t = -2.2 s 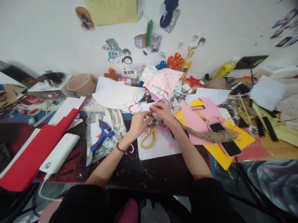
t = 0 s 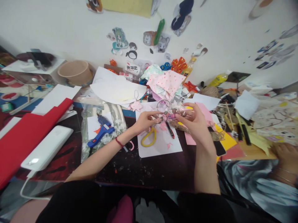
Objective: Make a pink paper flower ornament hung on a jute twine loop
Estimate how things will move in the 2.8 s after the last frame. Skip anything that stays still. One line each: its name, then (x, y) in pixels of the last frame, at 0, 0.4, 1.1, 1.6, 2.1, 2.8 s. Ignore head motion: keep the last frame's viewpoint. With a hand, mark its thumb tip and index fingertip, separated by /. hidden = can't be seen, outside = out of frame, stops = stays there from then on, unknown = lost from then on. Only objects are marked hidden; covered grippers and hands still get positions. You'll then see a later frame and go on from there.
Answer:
clear plastic bag of beads: (171, 116) (170, 113) (166, 102) (168, 102) (166, 117) (174, 127)
left hand: (162, 120)/(164, 114) (162, 120)/(163, 116) (158, 119)/(157, 108) (161, 118)/(161, 110) (162, 118)/(161, 110) (172, 120)/(170, 118)
right hand: (176, 114)/(182, 106) (172, 108)/(178, 99) (178, 101)/(174, 101) (169, 111)/(170, 105) (169, 118)/(169, 114) (170, 123)/(165, 120)

